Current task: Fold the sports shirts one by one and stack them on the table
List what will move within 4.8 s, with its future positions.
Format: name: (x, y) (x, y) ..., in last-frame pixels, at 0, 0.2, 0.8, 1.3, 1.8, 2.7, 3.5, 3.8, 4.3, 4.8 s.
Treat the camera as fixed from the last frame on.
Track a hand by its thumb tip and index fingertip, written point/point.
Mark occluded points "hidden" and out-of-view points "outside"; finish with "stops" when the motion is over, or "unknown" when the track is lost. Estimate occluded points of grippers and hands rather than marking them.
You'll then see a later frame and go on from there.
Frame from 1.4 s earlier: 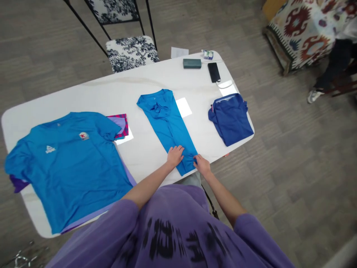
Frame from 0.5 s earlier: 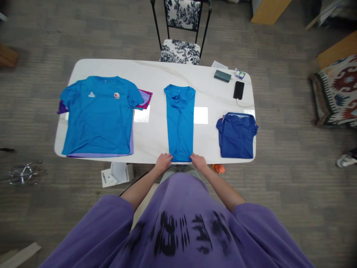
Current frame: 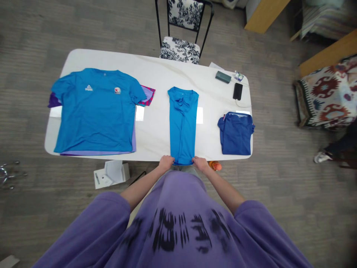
bright blue sports shirt: (183, 126) (181, 131) (184, 113) (183, 114) (183, 115) (213, 139) (245, 130) (241, 128) (237, 130) (237, 130)
left hand: (174, 163)/(174, 163) (170, 167)/(171, 168) (179, 91)/(178, 92) (180, 92)/(173, 87) (179, 95)/(178, 93) (208, 138)/(206, 136) (254, 127)/(255, 118) (248, 138)/(252, 124) (195, 137)/(192, 130) (118, 139)/(116, 138)
right hand: (195, 163)/(193, 163) (196, 167)/(194, 166) (199, 97)/(199, 97) (197, 96)/(201, 93) (198, 97)/(197, 95) (240, 147)/(239, 143) (262, 123)/(264, 117) (254, 127)/(255, 121) (239, 143)/(236, 141) (159, 127)/(160, 128)

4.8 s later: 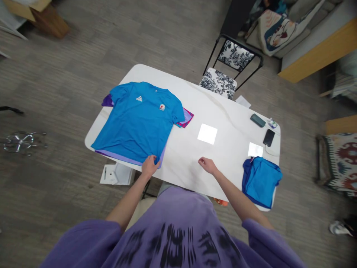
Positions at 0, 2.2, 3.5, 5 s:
bright blue sports shirt: (139, 123) (226, 146) (224, 147) (222, 141)
left hand: (159, 161)/(156, 159) (249, 188)/(248, 188) (219, 131)/(217, 124) (204, 124)/(202, 122)
right hand: (200, 162)/(199, 162) (265, 135)/(263, 135) (240, 138)/(241, 133) (241, 134)/(246, 129)

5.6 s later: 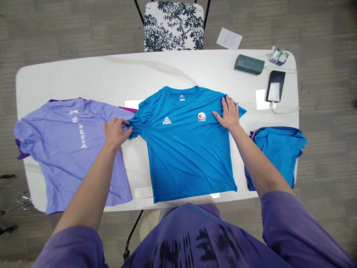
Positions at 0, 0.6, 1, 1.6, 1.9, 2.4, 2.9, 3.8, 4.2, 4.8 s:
bright blue sports shirt: (189, 142) (189, 133) (189, 134) (189, 143) (190, 141) (185, 157) (179, 157) (174, 157) (188, 157) (215, 151)
left hand: (133, 127)/(129, 124) (176, 107)/(166, 90) (168, 173)/(162, 160) (168, 122)/(159, 108) (167, 124)/(159, 108) (115, 148)/(115, 141) (117, 128)/(118, 123) (111, 126)/(112, 124) (145, 110)/(146, 104) (209, 122)/(208, 117)
right hand: (215, 112)/(223, 97) (210, 105)/(218, 90) (214, 169)/(219, 156) (215, 117)/(222, 105) (215, 120)/(221, 106) (185, 206)/(184, 205) (138, 206)/(142, 204) (140, 215)/(141, 213) (168, 223)/(167, 220) (214, 198)/(214, 196)

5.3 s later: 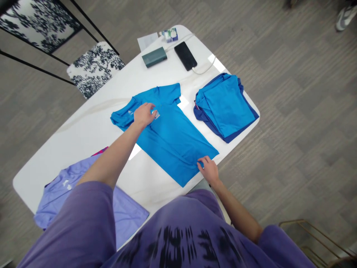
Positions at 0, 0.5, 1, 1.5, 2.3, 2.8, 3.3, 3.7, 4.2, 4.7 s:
bright blue sports shirt: (167, 136) (174, 129) (172, 133) (152, 143) (147, 157) (157, 157) (156, 162) (159, 173) (144, 209) (124, 154)
left hand: (157, 112)/(156, 108) (188, 91)/(186, 91) (163, 92)/(163, 89) (130, 134)/(127, 129) (161, 179)/(161, 172) (181, 202)/(181, 196) (180, 207)/(182, 201) (182, 216)/(183, 213) (163, 262)/(166, 253) (98, 158)/(99, 157)
right hand: (199, 163)/(198, 161) (219, 146)/(219, 144) (216, 156)/(215, 155) (184, 181)/(183, 179) (184, 184)/(182, 180) (203, 180)/(201, 180) (201, 187)/(197, 185) (203, 200)/(201, 197) (196, 228)/(192, 227) (126, 129)/(125, 128)

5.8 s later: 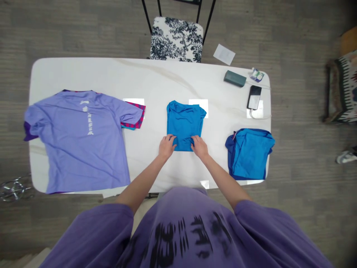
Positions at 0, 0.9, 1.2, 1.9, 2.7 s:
bright blue sports shirt: (185, 127) (185, 138) (188, 134) (190, 158) (291, 224)
left hand: (176, 145)/(177, 138) (171, 129)/(168, 124) (179, 117)/(175, 109) (181, 144)/(179, 141) (305, 221)/(292, 211)
right hand: (193, 144)/(192, 138) (200, 131)/(204, 127) (202, 121)/(206, 115) (209, 145)/(210, 142) (335, 224)/(328, 216)

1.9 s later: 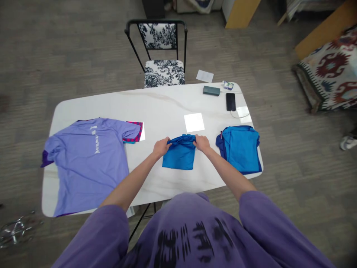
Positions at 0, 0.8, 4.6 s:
bright blue sports shirt: (180, 153) (244, 177) (244, 145)
left hand: (172, 143)/(170, 141) (267, 175)/(260, 172) (103, 201)/(105, 201)
right hand: (195, 141)/(196, 139) (303, 180)/(298, 175) (114, 131)/(118, 128)

